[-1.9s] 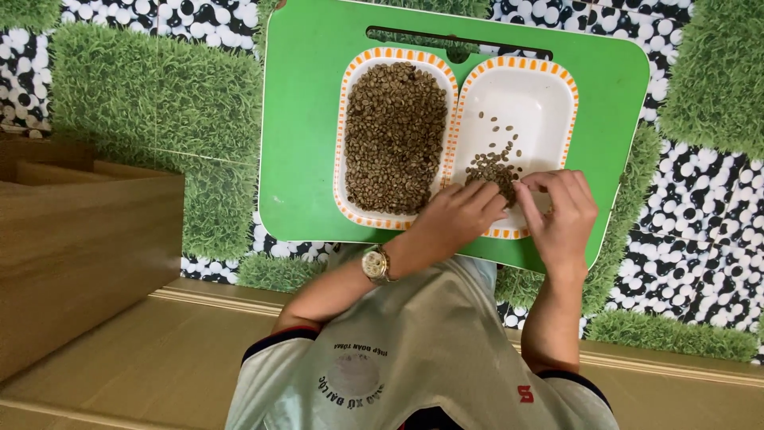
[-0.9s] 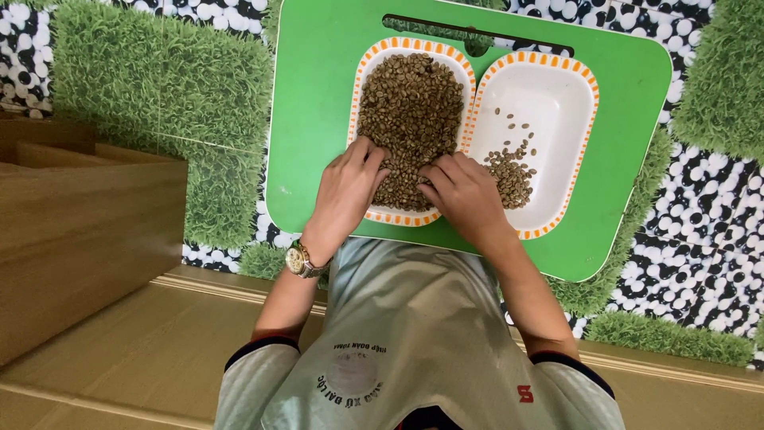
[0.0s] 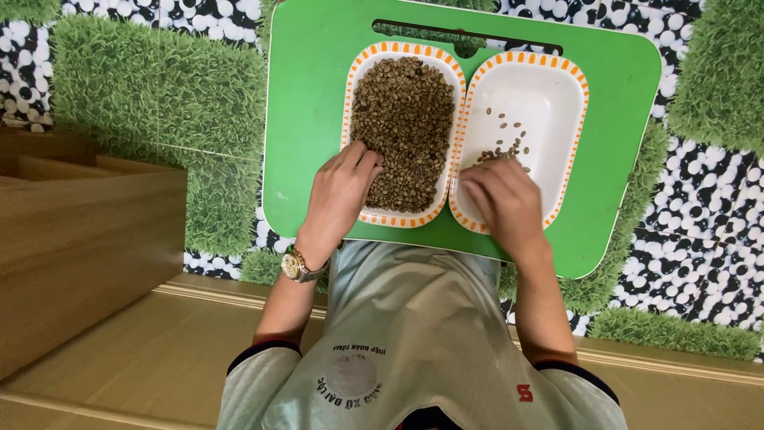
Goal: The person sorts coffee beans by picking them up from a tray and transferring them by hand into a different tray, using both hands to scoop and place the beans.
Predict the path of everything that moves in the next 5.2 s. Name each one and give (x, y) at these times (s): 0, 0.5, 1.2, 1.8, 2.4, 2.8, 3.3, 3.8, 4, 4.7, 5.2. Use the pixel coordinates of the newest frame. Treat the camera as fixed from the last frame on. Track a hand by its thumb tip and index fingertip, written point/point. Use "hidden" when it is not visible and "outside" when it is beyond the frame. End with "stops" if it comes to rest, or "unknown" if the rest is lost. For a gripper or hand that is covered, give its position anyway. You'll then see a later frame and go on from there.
pinch of coffee beans: (377, 161) (464, 183) hidden hidden hidden hidden hidden hidden hidden hidden hidden
pinch of coffee beans: (464, 177) (514, 180) hidden hidden hidden hidden hidden hidden hidden hidden hidden
pinch of coffee beans: hidden hidden hidden hidden (385, 153) (419, 165) (497, 193) hidden hidden hidden hidden
pinch of coffee beans: hidden hidden hidden hidden (410, 140) (431, 157) (499, 180) (493, 183) hidden hidden hidden
pinch of coffee beans: hidden hidden hidden hidden hidden hidden hidden hidden hidden (416, 121) (463, 170)
left hand: (383, 165)/(377, 163) (462, 186)/(471, 186) (406, 165)/(408, 156) (389, 155)/(389, 149) (391, 156)/(386, 154) (420, 168)/(416, 164) (499, 199)/(488, 195) (426, 140)/(416, 135) (407, 122)/(394, 110) (415, 133)/(413, 122) (466, 185)/(468, 178)
right hand: (464, 176)/(463, 174) (517, 181)/(523, 180) (470, 165)/(476, 162) (423, 154)/(418, 132) (415, 145)/(411, 135) (432, 160)/(431, 152) (499, 182)/(499, 174) (495, 190)/(500, 179) (491, 193)/(497, 182) (499, 201)/(502, 190) (466, 184)/(463, 171)

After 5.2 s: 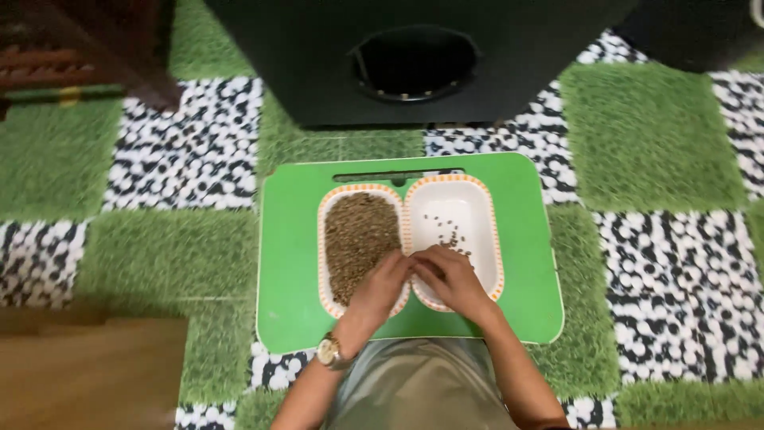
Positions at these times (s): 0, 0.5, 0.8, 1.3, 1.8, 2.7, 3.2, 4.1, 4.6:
pinch of coffee beans: (408, 259) (427, 258) (437, 258) (440, 264) hidden hidden hidden hidden hidden
pinch of coffee beans: hidden hidden hidden hidden hidden hidden hidden (327, 258) (379, 266)
pinch of coffee beans: hidden hidden hidden hidden hidden hidden hidden (338, 234) (404, 248)
left hand: (413, 269)/(414, 264) (416, 262)/(430, 257) (421, 258)/(436, 256) (424, 274)/(433, 261) (354, 255)/(350, 245) (330, 250)/(331, 249) (330, 251)/(331, 249) (329, 261)/(330, 255) (380, 271)/(381, 267)
right hand: (416, 270)/(411, 261) (437, 268)/(430, 260) (445, 266)/(441, 265) (446, 269)/(447, 262) (424, 262)/(422, 254) (351, 240)/(345, 234) (350, 239)/(344, 233) (346, 233)/(344, 236) (405, 249)/(404, 245)

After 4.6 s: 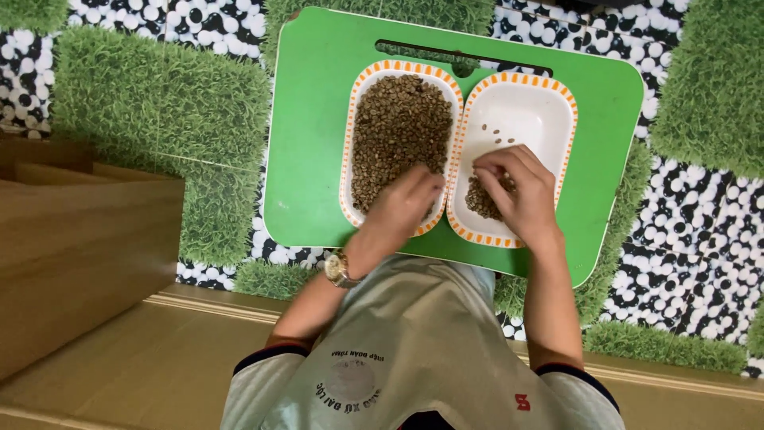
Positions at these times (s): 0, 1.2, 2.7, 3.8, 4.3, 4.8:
left hand: (438, 188)/(441, 184) (409, 138)/(396, 121) (441, 205)/(453, 185) (460, 219)/(465, 207) (511, 209)/(509, 199) (521, 211)/(517, 201)
right hand: (477, 169)/(477, 164) (507, 199)/(507, 194) (462, 190)/(466, 175) (482, 199)/(488, 189) (521, 197)/(529, 184) (670, 294)/(640, 299)

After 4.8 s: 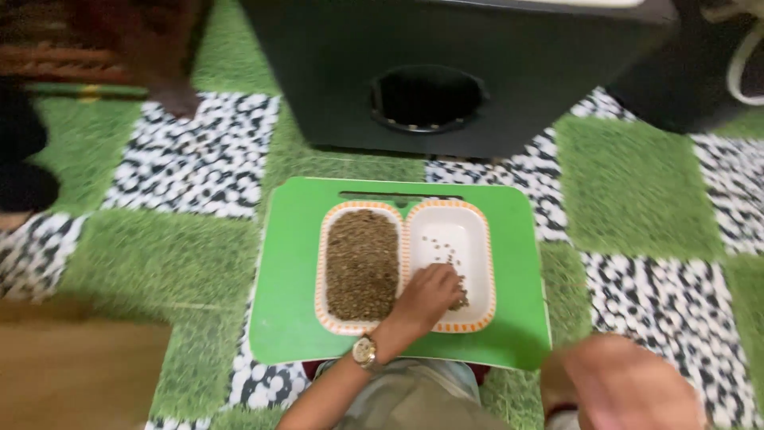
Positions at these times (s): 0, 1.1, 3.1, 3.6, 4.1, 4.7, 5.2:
left hand: (462, 299)/(457, 292) (465, 320)/(465, 300) (442, 315)/(439, 297) (452, 313)/(445, 292) (407, 269)/(410, 269) (362, 238)/(365, 231) (360, 239)/(369, 233)
right hand: (615, 361)/(595, 371) (554, 359)/(537, 368) unknown

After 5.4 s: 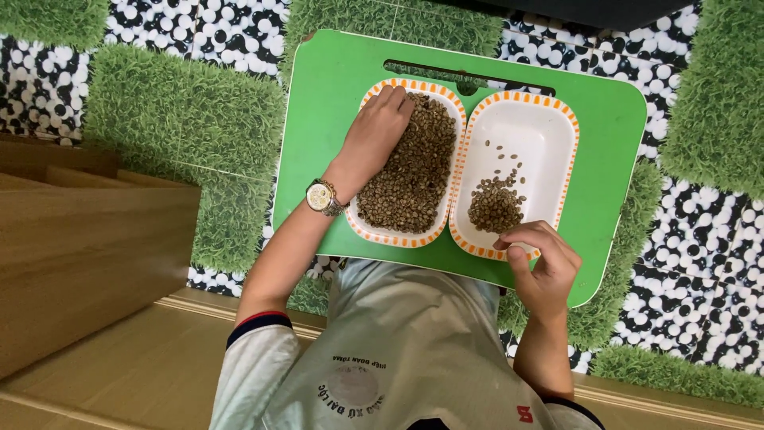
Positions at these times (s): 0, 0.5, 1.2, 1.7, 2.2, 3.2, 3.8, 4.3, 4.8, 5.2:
pinch of coffee beans: (408, 98) (417, 119) (454, 213) (454, 212) (467, 213) (481, 213) (521, 208) hidden hidden hidden
pinch of coffee beans: hidden hidden hidden hidden hidden hidden hidden hidden (413, 132) (446, 165)
left hand: (393, 111)/(405, 110) (415, 123)/(419, 134) (451, 220)/(453, 215) (447, 223)/(450, 215) (457, 225)/(461, 218) (473, 223)/(477, 219) (512, 217)/(512, 206) (415, 136)/(399, 121) (415, 134)/(411, 131) (444, 162)/(448, 164)
right hand: (510, 245)/(501, 238) (503, 228)/(497, 223) (453, 223)/(462, 210) (457, 224)/(462, 213) (469, 219)/(475, 212) (483, 221)/(488, 202) (534, 207)/(535, 204) (512, 208)/(512, 204) (502, 212)/(503, 207) (492, 210)/(492, 206)

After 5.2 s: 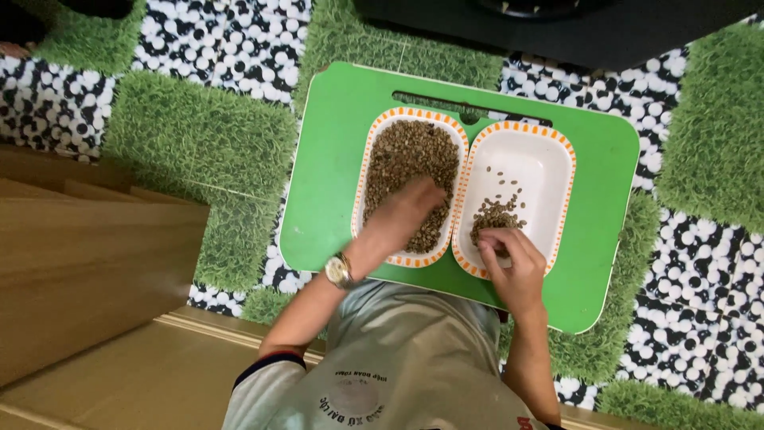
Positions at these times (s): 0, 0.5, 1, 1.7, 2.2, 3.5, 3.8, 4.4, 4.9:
pinch of coffee beans: (441, 195) (489, 233) (503, 231) (505, 232) (508, 237) (510, 233) hidden hidden hidden
left hand: (438, 191)/(442, 194) (471, 230)/(483, 230) (482, 234)/(498, 233) (502, 237)/(499, 244) (504, 245)/(504, 243) (501, 251)/(510, 239) (491, 240)/(495, 225) (352, 124)/(337, 98) (318, 152)/(307, 118)
right hand: (482, 238)/(483, 234) (487, 237)/(490, 237) (496, 239)/(496, 234) (498, 243)/(501, 233) (500, 248)/(503, 238) (502, 250)/(508, 235) (504, 247)/(510, 233) (617, 237)/(629, 230) (626, 222)/(626, 223)

